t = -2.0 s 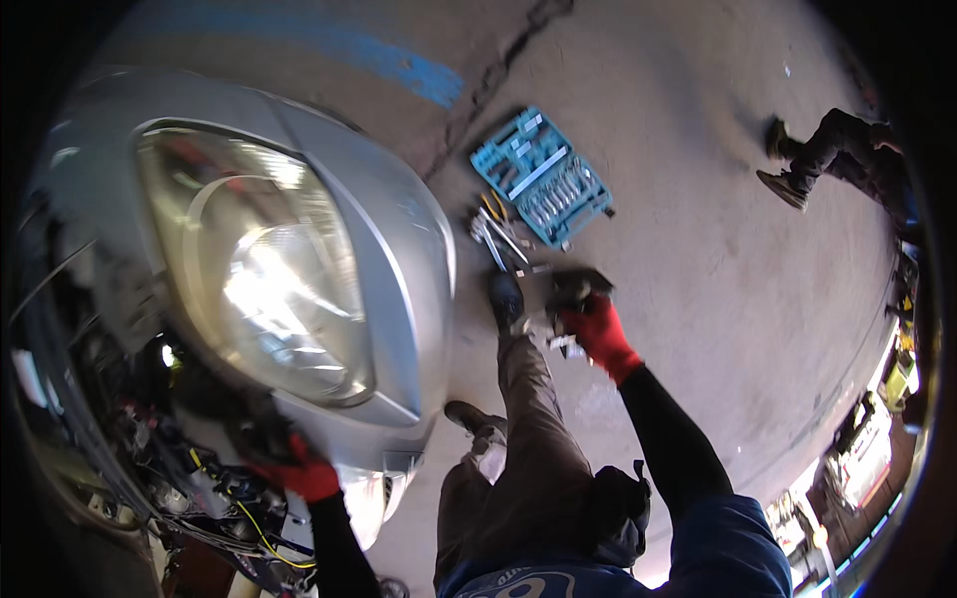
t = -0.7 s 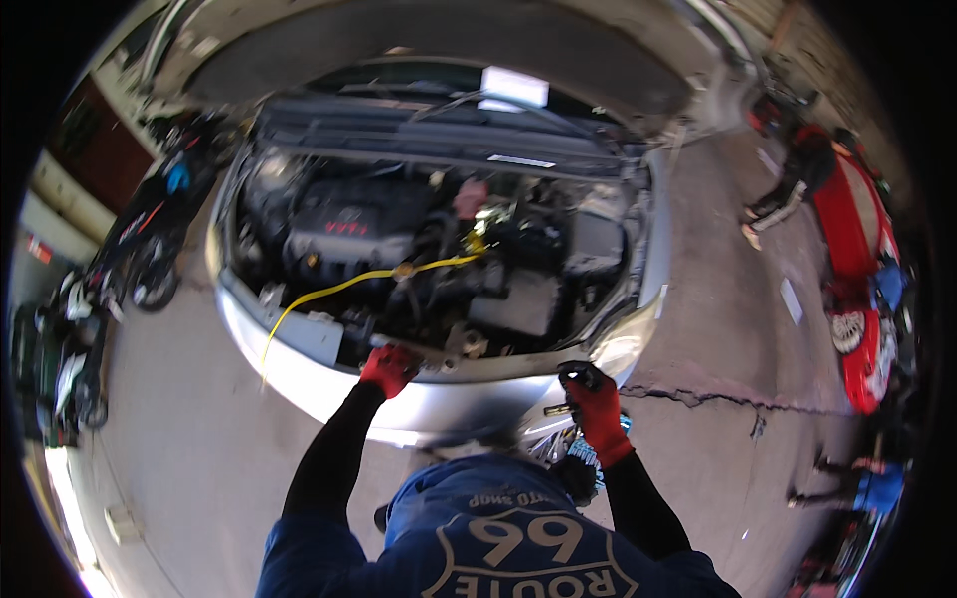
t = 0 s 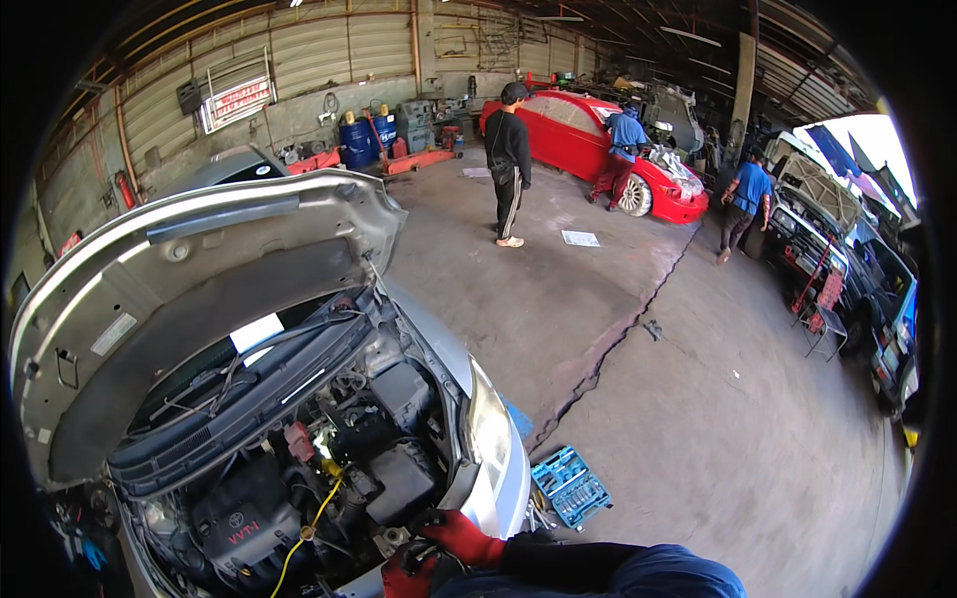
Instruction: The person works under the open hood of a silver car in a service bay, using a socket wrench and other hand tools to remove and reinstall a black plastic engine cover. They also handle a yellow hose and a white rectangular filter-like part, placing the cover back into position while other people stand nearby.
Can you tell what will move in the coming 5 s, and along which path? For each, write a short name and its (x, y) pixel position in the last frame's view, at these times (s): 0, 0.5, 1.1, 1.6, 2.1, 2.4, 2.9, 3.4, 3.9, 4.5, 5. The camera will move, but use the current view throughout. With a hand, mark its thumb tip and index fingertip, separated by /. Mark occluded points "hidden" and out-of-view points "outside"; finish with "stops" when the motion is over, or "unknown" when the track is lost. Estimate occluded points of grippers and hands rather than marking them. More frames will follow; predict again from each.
ratchet wrench with black grip: hidden hidden hidden hidden hidden hidden hidden (373, 563) (385, 563) (383, 548) (394, 547)
chrome extension bar with socket: (423, 549) (425, 543) (422, 521) (468, 505) (583, 360) (657, 235) (485, 477) (422, 486) (418, 510) (409, 510) (419, 498)
left hand: (433, 559)/(424, 542) (357, 558)/(353, 552) (371, 543)/(368, 533) (435, 514)/(434, 512) (387, 552)/(376, 541) (398, 589)/(375, 584) (403, 595)/(388, 587) (351, 558)/(355, 545) (352, 546)/(370, 538) (372, 539)/(370, 527) (374, 535)/(391, 533)
right hand: (420, 530)/(414, 527) (440, 554)/(427, 541) (460, 526)/(439, 512) (498, 503)/(487, 507) (561, 413)/(550, 410) (654, 270)/(639, 259) (503, 482)/(485, 485) (424, 495)/(418, 478) (396, 489)/(383, 508) (412, 516)/(389, 511) (410, 510)/(389, 502)

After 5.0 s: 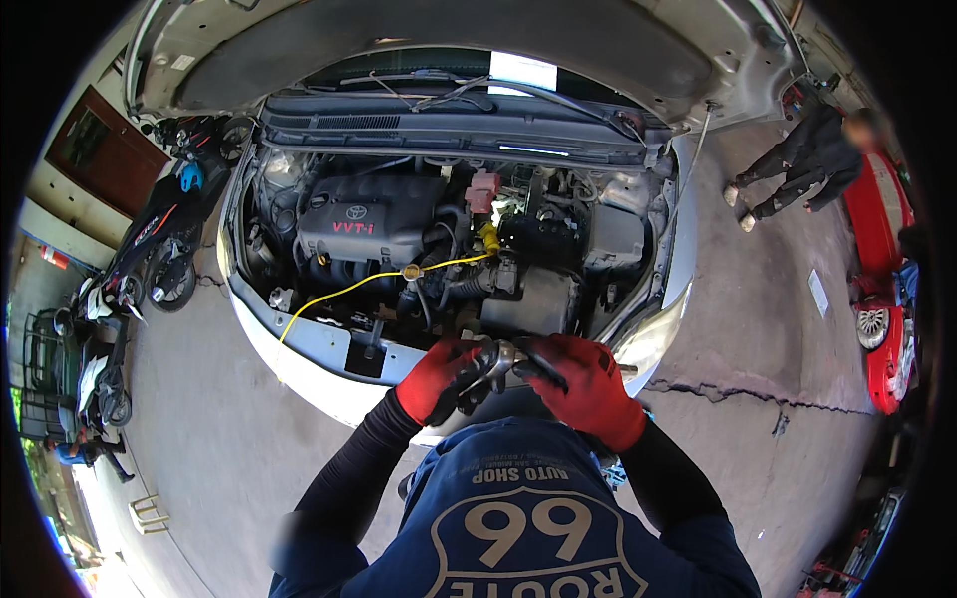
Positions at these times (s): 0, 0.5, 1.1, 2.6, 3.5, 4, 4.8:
ratchet wrench with black grip: (484, 378) (492, 385) (414, 292) (431, 214) (441, 221) (435, 226) hidden
chrome extension bar with socket: (561, 363) (548, 357) hidden (467, 262) (466, 260) (455, 259) hidden
left hand: (481, 351)/(496, 360) (496, 380)/(504, 356) (438, 300)/(417, 288) (439, 245)/(451, 224) (448, 238)/(434, 220) (444, 243)/(438, 234) (445, 254)/(440, 245)
right hand: (540, 364)/(531, 338) (545, 372)/(536, 341) (604, 353)/(631, 331) (592, 370)/(623, 339) (592, 370)/(623, 341) (587, 372)/(615, 343) (599, 373)/(626, 341)

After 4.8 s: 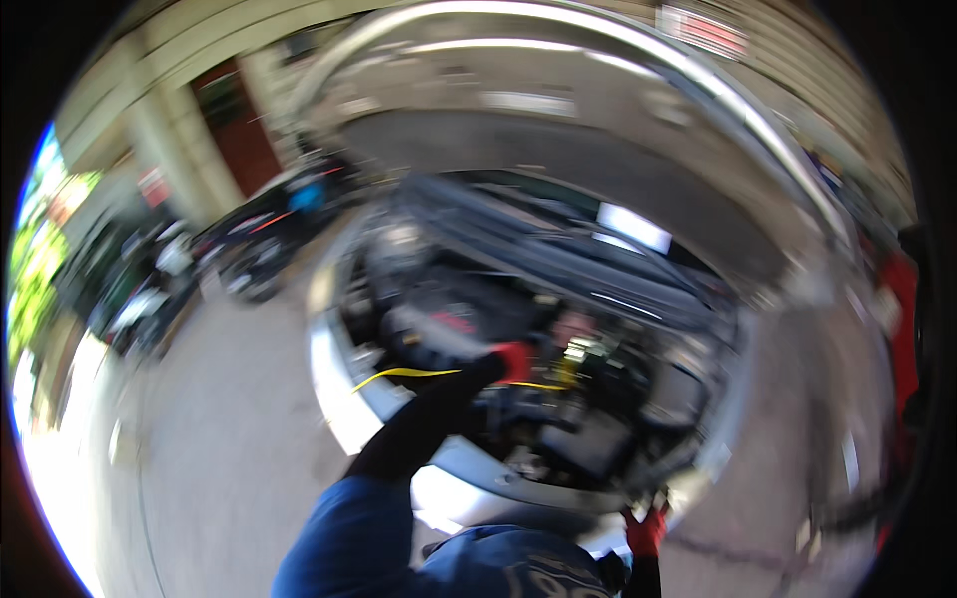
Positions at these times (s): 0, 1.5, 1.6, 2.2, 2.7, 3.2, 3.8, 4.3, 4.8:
ratchet wrench with black grip: hidden (520, 348) (516, 350) (545, 348) (549, 351) (533, 345) (520, 348) (529, 346) (531, 350)
chrome extension bar with socket: hidden (531, 382) (530, 384) (541, 384) (550, 390) (539, 382) (533, 389) (540, 386) (541, 390)
left hand: (525, 374)/(522, 365) (520, 363)/(514, 344) (518, 359)/(511, 342) (544, 366)/(550, 343) (550, 363)/(554, 340) (532, 361)/(536, 345) (524, 359)/(516, 342) (525, 361)/(526, 348) (529, 366)/(532, 350)

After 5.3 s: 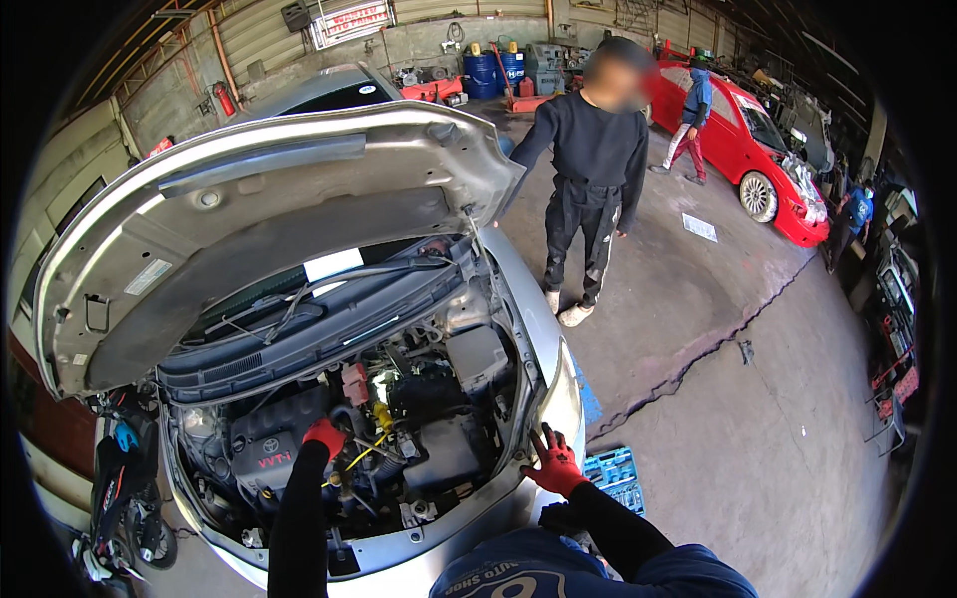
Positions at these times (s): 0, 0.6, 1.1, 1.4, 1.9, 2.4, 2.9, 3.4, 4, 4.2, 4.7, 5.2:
ratchet wrench with black grip: (341, 428) (348, 417) (339, 426) (345, 431) (345, 426) (345, 421) (351, 420) (348, 417) (350, 400) (337, 407) (337, 414) (335, 458)
chrome extension bar with socket: (375, 450) (374, 441) (378, 450) (373, 457) (375, 453) (376, 448) (378, 448) (381, 449) (384, 442) (373, 439) (375, 442) (354, 429)
left hand: (348, 437)/(334, 421) (356, 432)/(343, 415) (349, 438)/(335, 427) (355, 431)/(340, 427) (351, 433)/(339, 421) (350, 429)/(339, 425) (358, 434)/(349, 422) (355, 432)/(344, 422) (359, 406)/(349, 404) (349, 405)/(337, 411) (343, 408)/(331, 414) (334, 395)/(323, 407)

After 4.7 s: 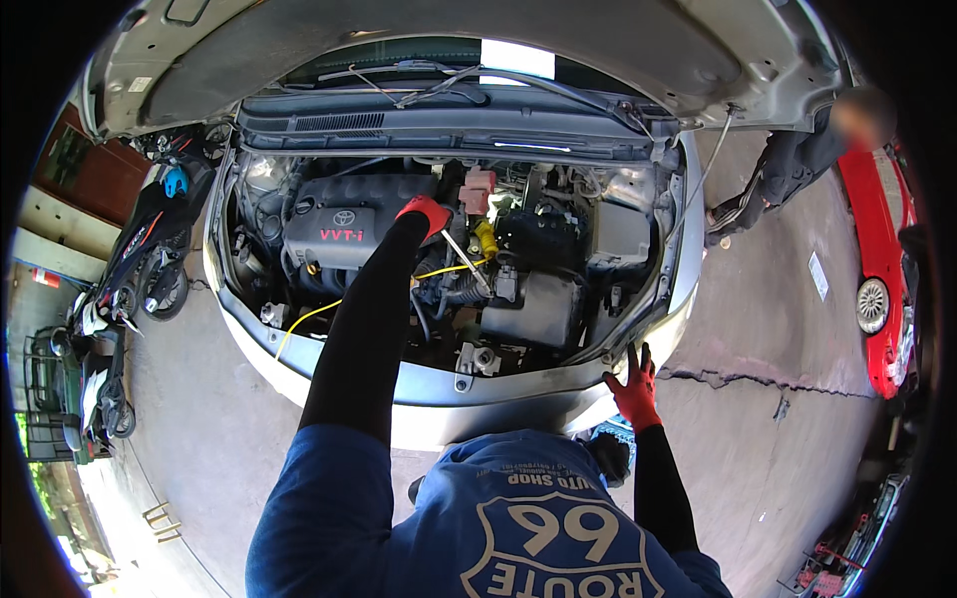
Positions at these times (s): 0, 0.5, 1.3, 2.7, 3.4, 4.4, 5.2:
ratchet wrench with black grip: (435, 214) (416, 260) (372, 387) (340, 360) stops
chrome extension bar with socket: (465, 262) (455, 238) (422, 395) (400, 379) stops
left hand: (449, 210)/(429, 211) (450, 192)/(429, 200) (385, 411)/(394, 385) (389, 385)/(391, 386) (508, 315)/(486, 314) (435, 390)/(430, 386) (407, 381)/(412, 380)
right hand: (608, 378)/(634, 343) (612, 378)/(634, 347) (457, 409)/(453, 376) (553, 386)/(561, 391) (585, 315)/(591, 303) (528, 375)/(555, 352) (582, 280)/(586, 282)

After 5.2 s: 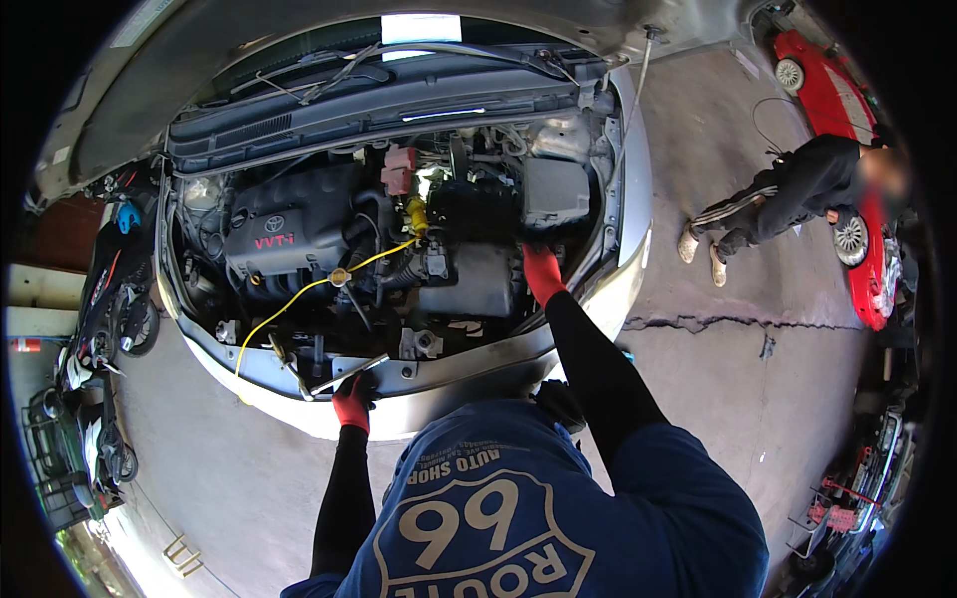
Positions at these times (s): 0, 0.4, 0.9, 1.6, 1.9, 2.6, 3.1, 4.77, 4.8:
black plastic air filter cover: (471, 280) (471, 280) (471, 280) (471, 280) (493, 274) (505, 272) (501, 252) (584, 307) (585, 305)
left hand: (360, 375)/(366, 372) (364, 373)/(370, 370) (370, 373)/(375, 370) (394, 359)/(386, 353) (453, 297)/(431, 299) (462, 302)/(463, 288) (485, 313)/(475, 282) (498, 321)/(498, 305) (493, 314)/(494, 300)
right hand: (524, 242)/(531, 244) (520, 246)/(522, 259) (536, 238)/(535, 252) (541, 239)/(540, 239) (553, 235)/(545, 242) (555, 225)/(549, 229) (541, 192)/(543, 194) (644, 317)/(631, 303) (641, 315)/(630, 301)

